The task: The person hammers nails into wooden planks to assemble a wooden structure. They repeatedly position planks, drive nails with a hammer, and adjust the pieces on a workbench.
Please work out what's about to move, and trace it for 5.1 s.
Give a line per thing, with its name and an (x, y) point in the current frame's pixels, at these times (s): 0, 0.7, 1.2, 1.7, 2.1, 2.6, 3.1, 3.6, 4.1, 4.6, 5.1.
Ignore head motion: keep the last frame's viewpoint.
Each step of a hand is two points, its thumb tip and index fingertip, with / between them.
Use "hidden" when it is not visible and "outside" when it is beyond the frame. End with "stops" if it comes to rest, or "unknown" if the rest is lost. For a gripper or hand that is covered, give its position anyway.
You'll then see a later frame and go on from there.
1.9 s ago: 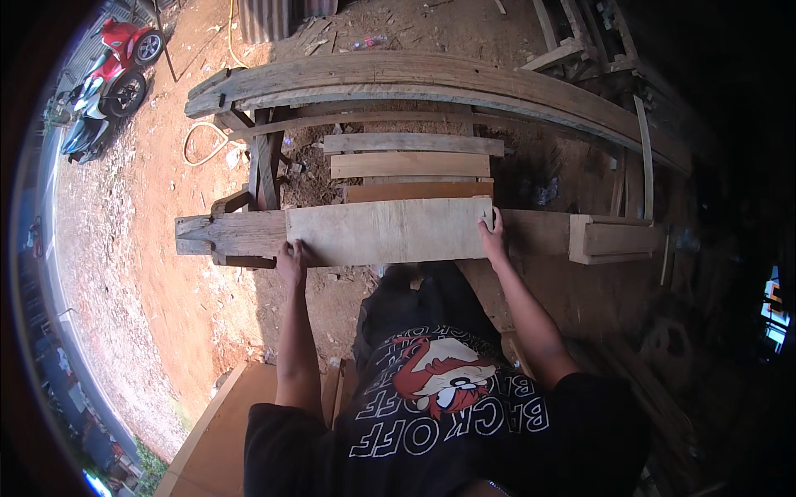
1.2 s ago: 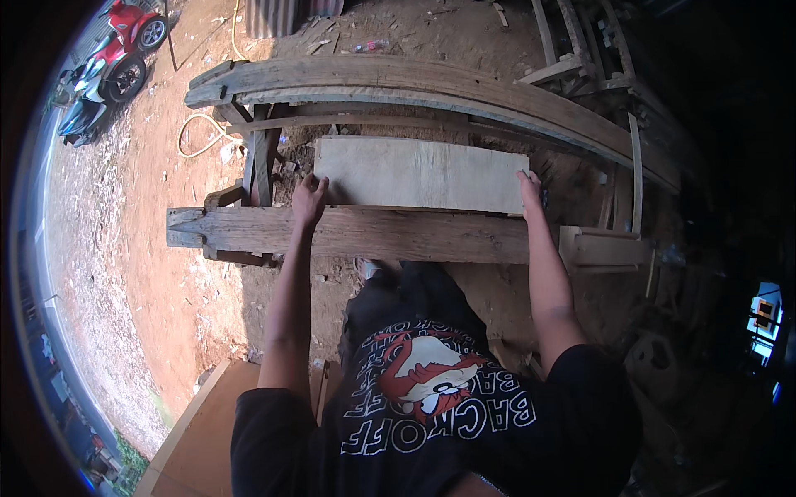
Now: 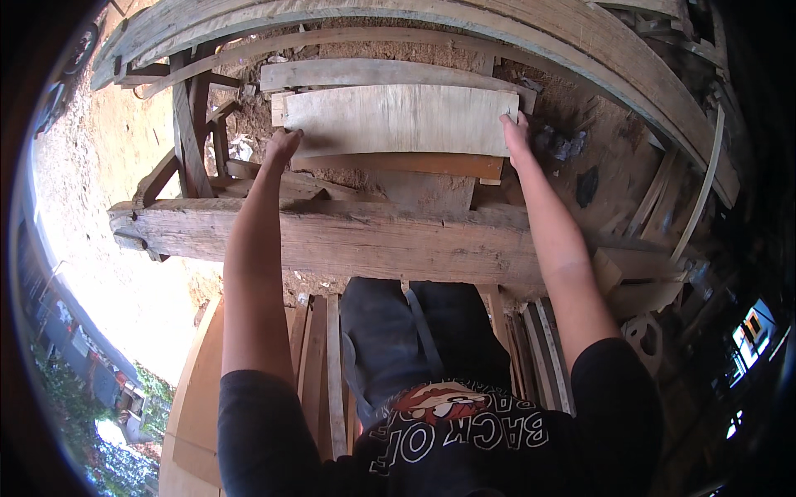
clear plastic jar of nails: hidden (699, 282) (699, 282) (699, 282) (699, 282) (699, 282) (699, 282) (699, 282) (699, 283) (711, 347) (697, 410)
left hand: (302, 133)/(289, 135) (283, 232)/(277, 210) (326, 295)/(322, 276) (462, 284)/(464, 270) (514, 307)/(513, 292) (497, 265)/(490, 264) (546, 293)/(538, 287) (553, 309)/(544, 304) (562, 297)/(549, 290) (664, 341)/(661, 317) (646, 357)/(647, 333)
right hand: (500, 115)/(514, 109) (509, 236)/(538, 205) (528, 341)/(534, 321) (578, 337)/(582, 321) (627, 308)/(627, 299) (676, 316)/(679, 309) (700, 286)/(706, 286) (698, 276)/(706, 269) (689, 267)/(701, 265) (695, 323)/(718, 316) (684, 371)/(709, 382)

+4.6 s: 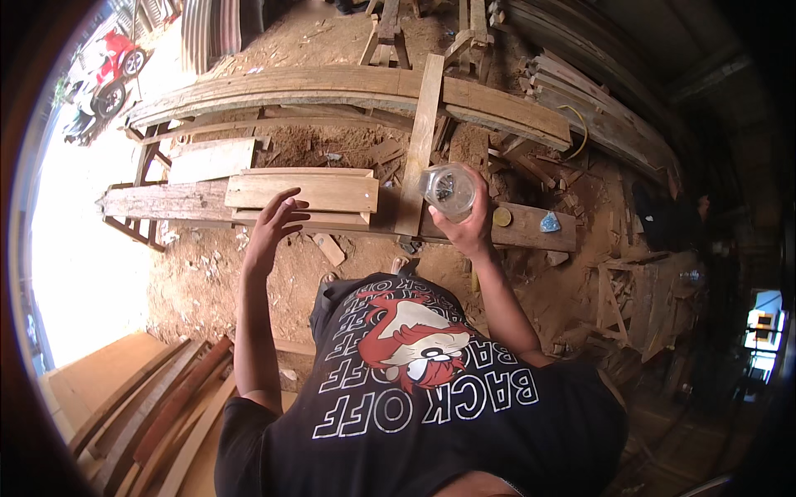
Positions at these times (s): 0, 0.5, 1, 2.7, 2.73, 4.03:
clear plastic jar of nails: (449, 190) (292, 192) (263, 216) (203, 278) (202, 280) (222, 262)
left hand: (292, 201)/(302, 194) (258, 214)/(271, 203) (255, 200)/(268, 192) (241, 298)/(244, 274) (240, 301)/(243, 277) (254, 281)/(261, 262)
right hand: (434, 210)/(466, 169) (318, 207)/(341, 165) (291, 222)/(309, 195) (291, 251)/(272, 272) (289, 254)/(269, 277) (288, 249)/(279, 254)

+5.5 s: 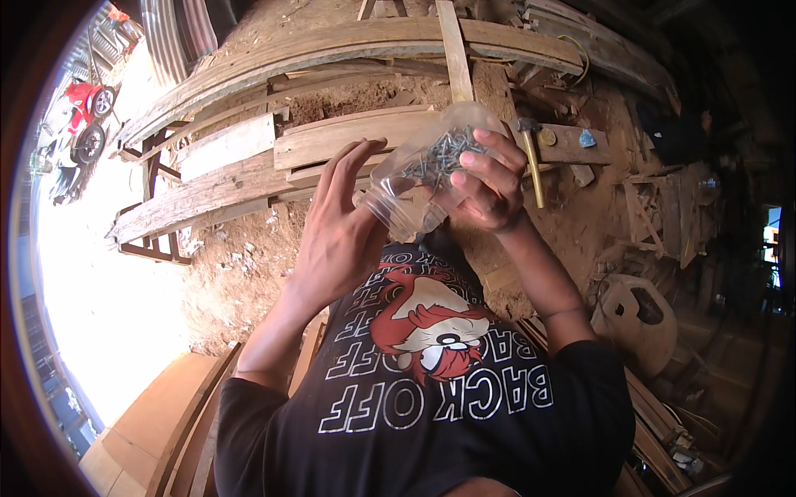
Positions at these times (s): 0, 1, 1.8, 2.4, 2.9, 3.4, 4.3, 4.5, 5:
clear plastic jar of nails: (435, 170) (422, 193) (440, 180) (504, 185) (489, 170) (487, 165) (466, 157) stops
left hand: (385, 212)/(406, 185) (386, 266)/(383, 234) (391, 224)/(391, 218) (350, 138)/(347, 135) (308, 154)/(307, 146) (374, 138)/(376, 125) (403, 220)/(420, 185) (420, 214)/(431, 175) (435, 202)/(442, 167)
right hand: (428, 187)/(445, 181) (424, 209)/(443, 184) (439, 201)/(465, 161) (491, 203)/(521, 177) (479, 193)/(511, 155) (469, 184)/(530, 142) (449, 168)/(504, 146) (450, 169)/(507, 150) (479, 174)/(522, 176)

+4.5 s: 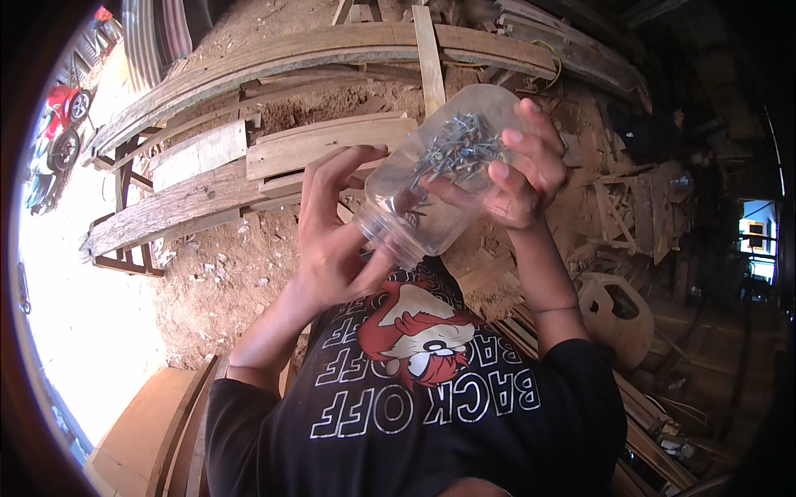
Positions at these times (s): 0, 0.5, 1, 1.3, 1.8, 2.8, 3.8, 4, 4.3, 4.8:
clear plastic jar of nails: (444, 171) (442, 170) (429, 168) (421, 173) (405, 184) (414, 200) (427, 211) (420, 213) (414, 212) (428, 211)
left hand: (399, 228)/(409, 188) (415, 215)/(420, 179) (401, 206)/(401, 184) (389, 204)/(392, 182) (380, 208)/(363, 163) (342, 253)/(371, 229) (375, 239)/(396, 191) (375, 248)/(393, 199) (378, 252)/(396, 216) (371, 268)/(402, 226)
right hand: (427, 180)/(489, 165) (457, 185)/(502, 188) (428, 179)/(471, 181) (428, 185)/(449, 194) (413, 201)/(427, 205) (407, 218)/(453, 203) (418, 237)/(473, 212) (413, 238)/(463, 214) (407, 234)/(449, 210) (415, 227)/(475, 206)

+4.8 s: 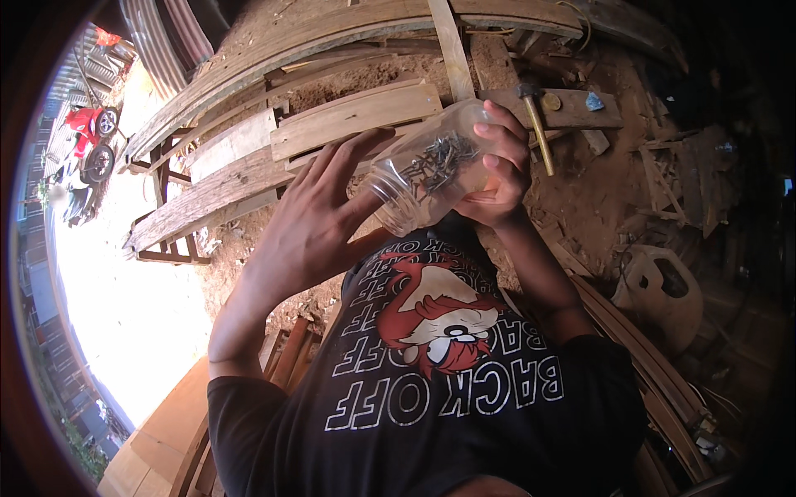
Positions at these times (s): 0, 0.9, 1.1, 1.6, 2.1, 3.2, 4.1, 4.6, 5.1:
clear plastic jar of nails: (432, 166) (421, 172) (419, 173) (429, 171) (426, 174) (413, 198) (443, 185) (424, 171) (410, 122)
left hand: (379, 230)/(402, 183) (382, 230)/(394, 195) (382, 230)/(399, 195) (379, 230)/(399, 192) (398, 241)/(404, 203) (373, 229)/(373, 224) (301, 136)/(303, 132) (289, 139)/(285, 131) (359, 201)/(367, 175)
right hand: (426, 186)/(477, 155) (423, 199)/(461, 179) (421, 201)/(457, 179) (427, 196)/(468, 171) (425, 199)/(467, 159) (413, 223)/(433, 175) (438, 212)/(470, 162) (421, 198)/(451, 143) (412, 143)/(454, 110)

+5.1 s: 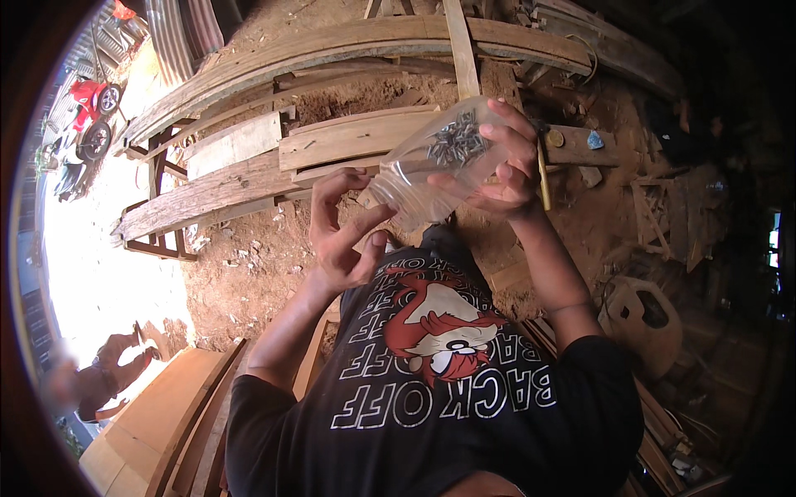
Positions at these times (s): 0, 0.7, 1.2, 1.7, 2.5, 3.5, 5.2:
clear plastic jar of nails: (439, 162) (430, 185) (438, 182) (439, 185) (428, 195) (440, 194) (572, 148)
left hand: (382, 232)/(389, 206) (385, 228)/(401, 193) (394, 214)/(404, 187) (385, 232)/(395, 202) (384, 242)/(405, 204) (389, 233)/(402, 193) (477, 139)/(480, 132)
right hand: (433, 179)/(489, 161) (436, 208)/(483, 204) (442, 206)/(476, 204) (435, 204)/(480, 183) (429, 221)/(468, 197) (434, 218)/(479, 193) (557, 153)/(583, 153)

